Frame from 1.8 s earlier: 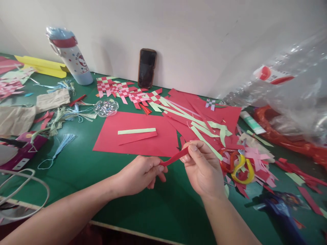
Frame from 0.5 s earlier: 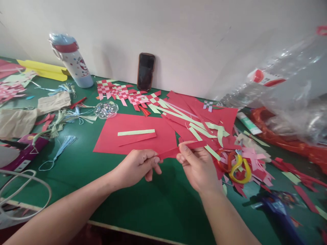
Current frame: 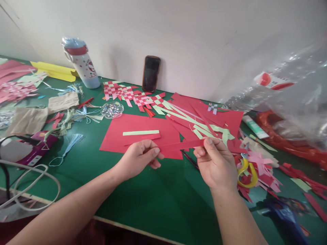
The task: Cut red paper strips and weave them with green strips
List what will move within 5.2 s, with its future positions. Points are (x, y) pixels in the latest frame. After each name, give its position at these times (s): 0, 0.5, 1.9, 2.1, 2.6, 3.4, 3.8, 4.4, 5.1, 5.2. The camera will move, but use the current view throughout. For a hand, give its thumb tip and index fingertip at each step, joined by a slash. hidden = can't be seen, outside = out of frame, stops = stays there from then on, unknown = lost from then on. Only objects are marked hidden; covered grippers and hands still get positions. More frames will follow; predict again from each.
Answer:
red paper strip: (181, 145) (164, 143) (142, 131) stops
red paper strip: hidden hidden (198, 112) (200, 112) (185, 136) (177, 161) (172, 159) (179, 157) (193, 153) (201, 153)
left hand: (162, 149)/(159, 156) (142, 135)/(143, 141) (149, 146)/(152, 149) (157, 161)/(159, 163) (161, 161)/(165, 132) (171, 192)/(184, 175) (177, 170)/(176, 176) (176, 168)/(175, 176) (177, 172)/(172, 171) (176, 173)/(171, 169)
right hand: (206, 139)/(207, 141) (183, 145)/(184, 152) (205, 123)/(208, 124) (208, 124)/(208, 125) (189, 142)/(188, 147) (183, 157)/(184, 156) (176, 162)/(177, 163) (177, 159)/(180, 167) (171, 162)/(173, 167) (175, 158)/(175, 163)

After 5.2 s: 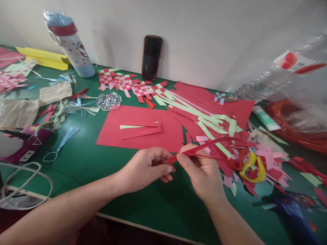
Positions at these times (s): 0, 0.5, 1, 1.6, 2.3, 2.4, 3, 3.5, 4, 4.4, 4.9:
red paper strip: (207, 148) (205, 145) (206, 147) (210, 154) (196, 149) (195, 148) (192, 150) (188, 152) (173, 159) stops
left hand: (178, 169)/(173, 165) (177, 167)/(174, 166) (176, 166)/(174, 165) (178, 162)/(173, 165) (175, 162)/(171, 165) (175, 162)/(170, 166) (172, 162)/(169, 169) (174, 168)/(170, 172) (176, 167)/(172, 173) (176, 167)/(172, 174) (173, 166)/(171, 176)
right hand: (177, 154)/(177, 159) (177, 152)/(177, 156) (176, 153)/(177, 156) (176, 156)/(178, 160) (176, 152)/(175, 160) (176, 152)/(176, 159) (199, 143)/(197, 145) (193, 146)/(190, 149) (184, 150)/(183, 153) (191, 147)/(187, 149) (192, 146)/(188, 148)

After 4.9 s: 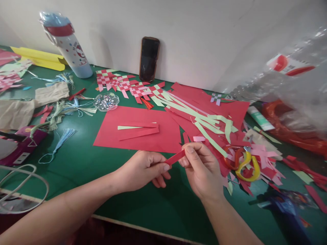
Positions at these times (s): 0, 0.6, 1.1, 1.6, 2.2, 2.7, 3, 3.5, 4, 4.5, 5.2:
red paper strip: (171, 161) (181, 154) (198, 145) (181, 153) (186, 151) (185, 153) (184, 154) (180, 148) (167, 138) (140, 124) (150, 125)
left hand: (170, 166)/(168, 176) (171, 162)/(169, 172) (170, 163)/(166, 165) (173, 166)/(171, 166) (167, 161)/(166, 170) (168, 163)/(166, 171) (166, 162)/(164, 170) (162, 154)/(160, 159) (145, 133)/(146, 139) (131, 122)/(129, 116) (141, 130)/(146, 128)
right hand: (188, 146)/(185, 149) (171, 156)/(171, 160) (186, 146)/(186, 148) (173, 154)/(172, 159) (196, 143)/(198, 147) (202, 142)/(202, 147) (204, 141)/(202, 150) (199, 139)/(198, 142) (186, 142)/(187, 148) (194, 123)/(191, 122) (213, 128)/(211, 126)

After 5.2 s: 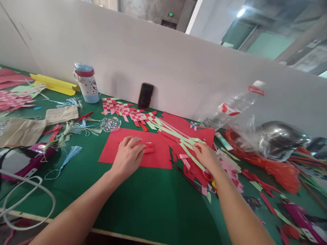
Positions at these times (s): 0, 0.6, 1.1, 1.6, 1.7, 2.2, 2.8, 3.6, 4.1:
red paper strip: (146, 144) (135, 145) stops
light green paper strip: (184, 137) (176, 132) (177, 119) (162, 165) (167, 164) (170, 162) (169, 162) (175, 156) (182, 158)
left hand: (141, 148)/(144, 147) (144, 149)/(147, 151) (134, 140)/(137, 132) (153, 169)/(162, 147) (156, 174)/(165, 152) (167, 180)/(173, 173) (170, 177)/(166, 182) (169, 174)/(164, 177) (163, 175)/(161, 174)
right hand: (192, 148)/(191, 147) (178, 138)/(180, 134) (187, 133)/(184, 134) (164, 173)/(162, 175) (168, 174)/(166, 176) (174, 162)/(174, 165) (170, 162)/(170, 165) (170, 162)/(169, 166) (164, 166)/(165, 173)

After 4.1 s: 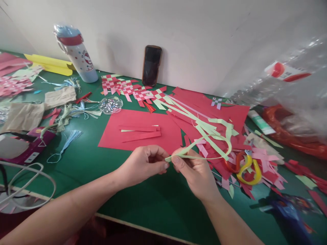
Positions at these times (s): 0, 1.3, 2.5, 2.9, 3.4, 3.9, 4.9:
light green paper strip: (199, 147) (200, 146) (196, 150) (191, 153) (187, 149) (188, 150) (177, 155)
left hand: (170, 166)/(168, 164) (171, 165)/(169, 163) (169, 163)/(166, 165) (172, 164)/(168, 167) (168, 161)/(165, 166) (169, 161)/(165, 165) (176, 165)/(171, 172)
right hand: (172, 156)/(173, 165) (171, 155)/(170, 163) (185, 149)/(185, 155) (177, 153)/(177, 162) (191, 145)/(190, 152) (190, 145)/(189, 151) (179, 151)/(178, 157)

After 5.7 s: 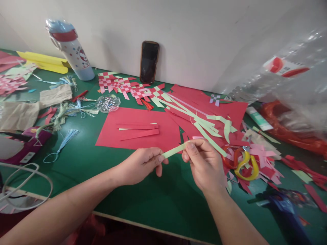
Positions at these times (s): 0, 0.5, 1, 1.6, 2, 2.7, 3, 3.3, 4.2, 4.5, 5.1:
light green paper strip: (180, 148) (172, 152) (188, 143) (188, 143) (177, 149) (178, 146) (176, 145) (150, 127) (139, 124) (135, 124) (139, 122)
left hand: (164, 156)/(165, 166) (165, 156)/(163, 169) (164, 155)/(164, 162) (165, 154)/(163, 156) (165, 156)/(164, 160) (159, 151)/(157, 158) (157, 149)/(155, 156) (137, 133)/(136, 137) (126, 127)/(128, 130) (123, 124)/(126, 119) (132, 124)/(137, 121)
right hand: (187, 144)/(185, 148) (171, 153)/(171, 155) (188, 141)/(187, 147) (189, 142)/(187, 146) (173, 148)/(173, 157) (199, 137)/(197, 143) (201, 135)/(199, 139) (231, 131)/(227, 131) (195, 118)/(194, 115) (186, 115)/(189, 110) (187, 113)/(190, 109)

